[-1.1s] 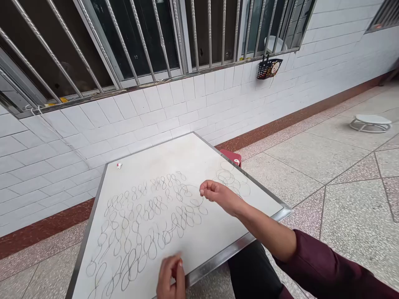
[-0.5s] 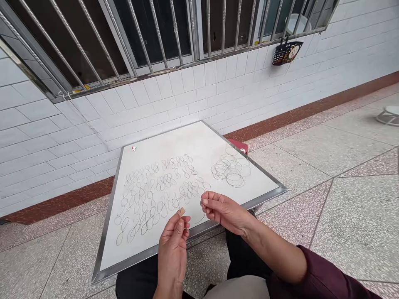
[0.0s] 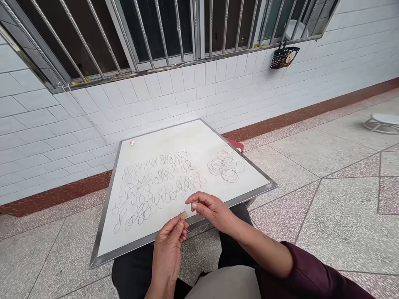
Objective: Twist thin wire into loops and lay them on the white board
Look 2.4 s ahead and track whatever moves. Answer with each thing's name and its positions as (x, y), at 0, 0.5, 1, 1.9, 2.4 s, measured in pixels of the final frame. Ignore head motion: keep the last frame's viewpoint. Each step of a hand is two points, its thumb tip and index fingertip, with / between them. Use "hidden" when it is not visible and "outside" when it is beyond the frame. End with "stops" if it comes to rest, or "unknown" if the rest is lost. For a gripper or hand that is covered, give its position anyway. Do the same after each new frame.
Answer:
thin wire loop: (186, 211) (188, 220) (189, 225) (183, 228) (181, 230)
left hand: (183, 220)/(183, 215) (183, 228)/(185, 225) (186, 229)/(188, 228) (185, 230)/(182, 217) (184, 230)/(178, 213)
right hand: (192, 204)/(186, 203) (190, 213)/(188, 216) (189, 220)/(184, 222) (185, 225)/(184, 229) (183, 228)/(181, 232)

